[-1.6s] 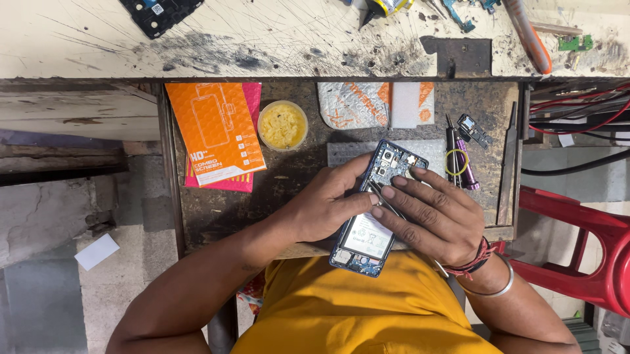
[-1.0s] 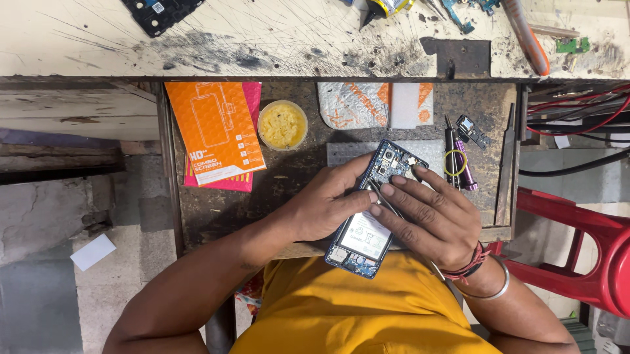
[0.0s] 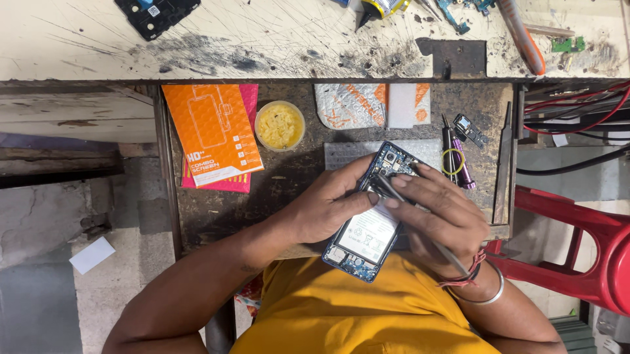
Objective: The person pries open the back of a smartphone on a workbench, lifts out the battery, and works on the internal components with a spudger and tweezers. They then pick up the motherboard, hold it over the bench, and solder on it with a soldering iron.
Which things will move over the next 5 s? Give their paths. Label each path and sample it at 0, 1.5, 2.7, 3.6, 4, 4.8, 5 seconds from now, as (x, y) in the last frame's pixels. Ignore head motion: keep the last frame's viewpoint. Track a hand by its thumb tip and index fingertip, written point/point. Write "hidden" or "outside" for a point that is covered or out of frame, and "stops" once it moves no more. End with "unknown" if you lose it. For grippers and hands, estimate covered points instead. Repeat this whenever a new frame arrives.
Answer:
opened blue smartphone: (372, 211) (370, 201) (367, 206) (367, 205) (366, 205) (359, 199) (352, 193)
blue phone motherboard: (395, 166) (391, 166) (392, 170) (391, 169) (392, 169) (414, 181) (428, 173)
silver metal tweezers: (423, 228) (462, 238) (449, 238) (453, 236) (457, 234) (472, 253) (479, 247)
left hand: (375, 199)/(391, 160) (373, 186)/(381, 154) (368, 184)/(384, 156) (360, 182)/(379, 155) (362, 181)/(376, 154) (362, 176)/(373, 153) (354, 169)/(362, 140)
right hand: (403, 209)/(392, 202) (425, 209)/(432, 203) (410, 215)/(421, 209) (420, 214)/(426, 205) (424, 213)/(427, 205) (435, 225)/(438, 225) (443, 210)/(445, 213)

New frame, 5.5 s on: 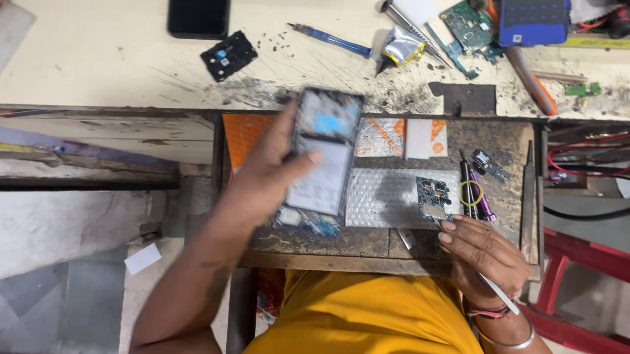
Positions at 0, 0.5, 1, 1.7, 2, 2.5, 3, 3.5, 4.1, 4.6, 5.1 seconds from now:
opened blue smartphone: (321, 162) outside (220, 18) (220, 18) (220, 18) hidden hidden hidden hidden hidden hidden
blue phone motherboard: (433, 199) (425, 195) (421, 203) (398, 194) (399, 196) (401, 201) (400, 209) (403, 195) (412, 198) (420, 185) (427, 185)
silver metal tweezers: (476, 268) (475, 268) (481, 273) (543, 209) (511, 185) (488, 159) stops
copper-backed camera module: hidden hidden hidden (395, 211) (394, 213) (397, 220) (402, 223) hidden hidden (436, 190) (317, 68)
left hand: (317, 154)/(311, 98) outside (211, 14)/(192, 2) (391, 216)/(394, 201) (392, 215)/(394, 205) (391, 221)/(398, 210) (396, 230)/(394, 221) (402, 217)/(398, 208) (405, 219)/(395, 213) (414, 200)/(417, 200) (418, 189)/(423, 196)
right hand: (443, 236)/(446, 232) (435, 232)/(437, 228) (439, 243)/(437, 239) (506, 221)/(487, 224) (508, 202)/(520, 196) (475, 208)/(483, 194) (418, 222)/(418, 203) (414, 217)/(418, 205) (418, 213)/(426, 206) (441, 182)/(453, 183) (323, 62)/(328, 62)

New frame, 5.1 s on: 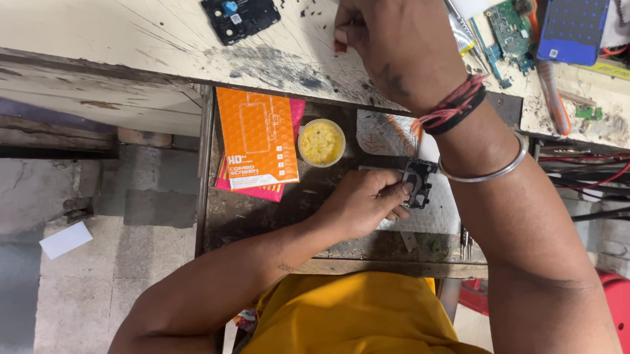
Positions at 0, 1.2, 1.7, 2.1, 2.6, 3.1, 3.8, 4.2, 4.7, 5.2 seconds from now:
blue phone motherboard: (417, 183) (414, 179) (412, 178) (413, 184) (410, 182) (412, 177) (419, 181) (416, 177) (407, 174) (407, 174)
small square camera module: hidden hidden hidden (436, 180) (431, 176) (443, 170) (331, 21) stops
left hand: (410, 187)/(411, 193) (394, 176)/(411, 158) (401, 186)/(412, 167) (402, 193)/(414, 174) (403, 190)/(413, 170) (406, 183)/(416, 166) (413, 186)/(425, 168) (408, 180)/(420, 163) (388, 181)/(399, 159) (391, 184)/(402, 162)
right hand: (337, 37)/(344, 38) (424, 196)/(433, 194) (430, 183)/(440, 174) (430, 186)/(438, 180) (428, 181)/(438, 178) (445, 171)/(456, 176) (340, 17)/(339, 7) (422, 100)/(427, 85) (419, 194)/(424, 186) (409, 196)/(410, 184)

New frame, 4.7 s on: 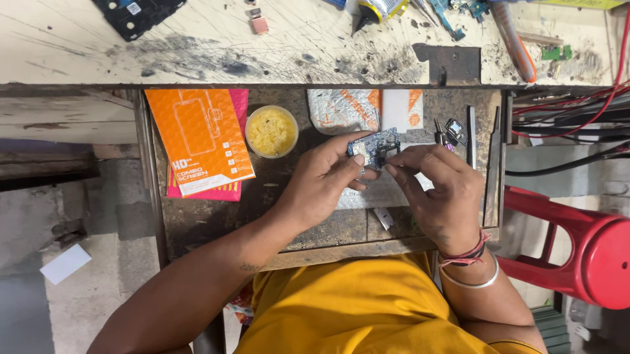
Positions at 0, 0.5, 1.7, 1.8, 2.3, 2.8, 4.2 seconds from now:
blue phone motherboard: (374, 149) (373, 150) (389, 160) (387, 163) (363, 174) (371, 156) (371, 156)
small black camera module: hidden (377, 163) (286, 12) (274, 2) stops
left hand: (361, 159)/(371, 134) (364, 161)/(374, 137) (385, 159)/(387, 140) (383, 162)/(387, 139) (361, 168)/(362, 142) (288, 263)/(291, 255) (224, 233)/(190, 221)
right hand: (394, 167)/(397, 159) (384, 171)/(382, 159) (294, 5)/(294, 1) (310, 15)/(301, 4) (503, 185)/(511, 178) (446, 236)/(454, 231) (410, 225)/(436, 217)

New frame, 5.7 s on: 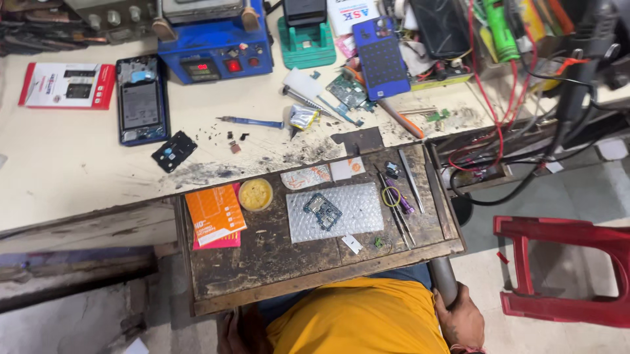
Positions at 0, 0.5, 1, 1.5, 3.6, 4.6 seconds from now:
green-handled soldering iron: hidden hidden hidden hidden (489, 230) (440, 244)
left hand: (256, 304)/(230, 294) (256, 321)/(232, 298) (253, 321)/(234, 300) (248, 342)/(235, 315) (263, 282)/(266, 271) (329, 248)/(321, 212)
right hand: (429, 280)/(454, 272) (436, 280)/(455, 272) (436, 274)/(456, 264) (440, 277)/(455, 273) (488, 229)/(484, 220) (449, 246)/(450, 237)

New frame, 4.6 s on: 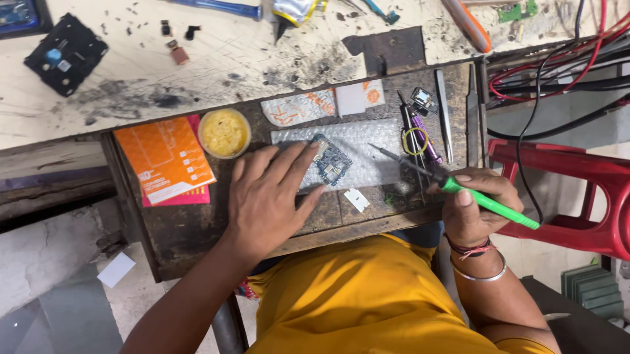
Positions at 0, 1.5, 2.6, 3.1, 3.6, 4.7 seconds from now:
silver metal tweezers: (444, 115) (316, 173) (262, 199) (263, 214) (271, 200) (304, 164)
green-handled soldering iron: (455, 187) (491, 179) (456, 189) (453, 191) stops
left hand: (322, 188)/(314, 144) (343, 184)/(310, 144) (257, 219)/(249, 209) (283, 214)/(276, 197) (303, 198)/(301, 184) (342, 201)/(296, 156)
right hand: (467, 192)/(468, 179) (511, 203)/(516, 182) (463, 200)/(464, 182) (458, 201)/(458, 184) (453, 202)/(465, 187) (450, 202)/(458, 188)

